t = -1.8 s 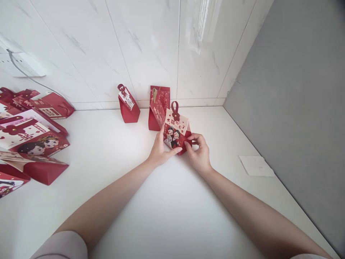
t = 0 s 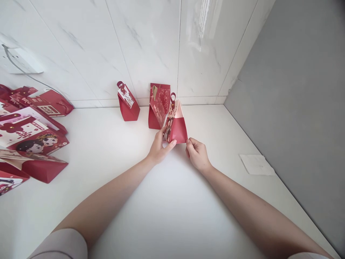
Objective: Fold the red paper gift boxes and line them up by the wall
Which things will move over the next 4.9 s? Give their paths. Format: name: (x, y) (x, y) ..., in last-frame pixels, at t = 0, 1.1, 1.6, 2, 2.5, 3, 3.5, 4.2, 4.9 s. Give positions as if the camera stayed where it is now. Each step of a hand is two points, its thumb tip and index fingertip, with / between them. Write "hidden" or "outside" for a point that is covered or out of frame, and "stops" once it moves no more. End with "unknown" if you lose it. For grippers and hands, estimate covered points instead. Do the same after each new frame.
red gift box with cartoon wedding couple and pink top: (176, 125) (175, 130) (180, 132) (177, 132) (174, 132) (177, 128) (174, 131) (174, 137) (176, 129)
left hand: (175, 141)/(168, 126) (162, 135)/(167, 132) (172, 142)/(168, 147) (172, 146)/(171, 148) (170, 146)/(169, 150) (177, 145)/(162, 122) (160, 132)/(164, 131) (160, 129)/(169, 132) (176, 151)/(170, 127)
right hand: (187, 140)/(190, 152) (178, 146)/(182, 152) (181, 145)/(187, 151) (182, 145)/(186, 150) (181, 146)/(182, 148) (189, 139)/(191, 130) (183, 141)/(184, 138) (175, 150)/(178, 130) (178, 148)/(180, 134)

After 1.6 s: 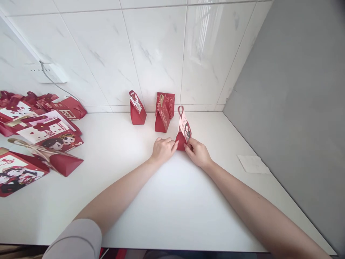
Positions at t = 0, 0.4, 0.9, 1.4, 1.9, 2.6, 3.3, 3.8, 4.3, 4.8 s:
red gift box with cartoon wedding couple and pink top: (184, 133) (180, 134) (178, 133) (181, 129) (179, 132) (178, 137) (180, 130) (179, 130) (179, 131) (180, 134)
left hand: (177, 142)/(172, 146) (177, 146)/(175, 148) (175, 145)/(173, 149) (181, 145)/(168, 124) (166, 132)/(169, 133) (167, 130)/(174, 133) (180, 149)/(175, 129) (180, 147)/(173, 130) (179, 147)/(173, 129) (178, 151)/(176, 134)
right hand: (185, 145)/(190, 149) (185, 145)/(189, 150) (184, 145)/(186, 148) (191, 138)/(193, 131) (187, 140)/(187, 138) (179, 148)/(182, 131) (182, 147)/(184, 135) (184, 145)/(184, 135) (184, 146)/(184, 131) (184, 148)/(185, 137)

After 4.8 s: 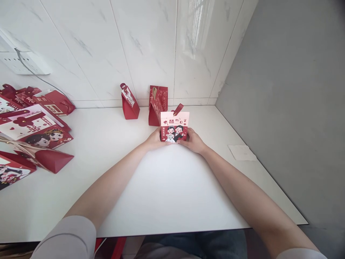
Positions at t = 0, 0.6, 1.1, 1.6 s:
left hand: (172, 144)/(170, 128) (166, 130)/(168, 128) (109, 160)/(112, 145) outside
right hand: (178, 141)/(179, 130) (177, 141)/(178, 132) (177, 142)/(178, 136) (178, 144)/(178, 137)

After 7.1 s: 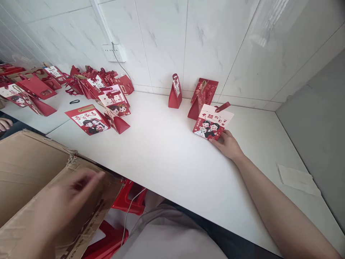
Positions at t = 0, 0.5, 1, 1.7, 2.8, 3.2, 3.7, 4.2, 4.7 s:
red gift box with cartoon wedding couple and pink top: (212, 123) (211, 123) (210, 123) (207, 118) (212, 115) (213, 115) (213, 114) (213, 114) (213, 121)
right hand: (211, 139)/(212, 134) (211, 139)/(212, 134) (210, 138)/(210, 134) (217, 129)/(213, 126) (223, 125)/(225, 115) (223, 125)/(224, 116) (222, 125)/(224, 117) (218, 127)/(224, 116) (219, 127)/(215, 128)

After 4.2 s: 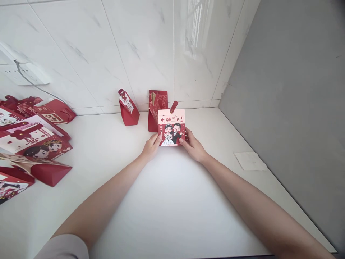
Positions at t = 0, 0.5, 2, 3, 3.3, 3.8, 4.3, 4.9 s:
red gift box with cartoon wedding couple and pink top: (172, 128) (173, 135) (172, 129) (172, 129) (173, 129) (173, 129) (170, 136) (167, 133)
left hand: (161, 135)/(165, 134) (162, 137)/(167, 141) (164, 138)/(167, 133) (162, 136)/(166, 133) (162, 136)/(166, 133) (163, 139)/(164, 131) (170, 149)/(163, 126) (158, 136)/(167, 135)
right hand: (180, 140)/(182, 127) (180, 140)/(179, 140) (179, 143)/(176, 132) (179, 142)/(176, 133) (179, 143)/(177, 133) (179, 143)/(178, 131) (171, 157)/(174, 131) (177, 149)/(170, 137)

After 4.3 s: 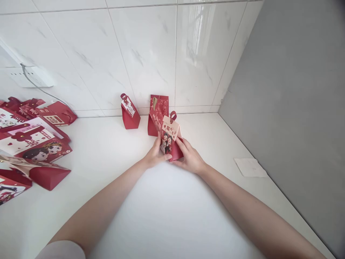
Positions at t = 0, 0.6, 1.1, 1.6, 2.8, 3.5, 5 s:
red gift box with cartoon wedding couple and pink top: (171, 140) (168, 137) (171, 137) (173, 137) (177, 137) (170, 139) (173, 135)
left hand: (171, 154)/(164, 130) (159, 141)/(168, 139) (163, 142)/(169, 135) unknown
right hand: (171, 161)/(175, 136) (178, 153)/(172, 141) (175, 155)/(175, 145) (174, 152)/(177, 142) (174, 159)/(167, 145) (181, 143)/(178, 136) (183, 143)/(183, 133)

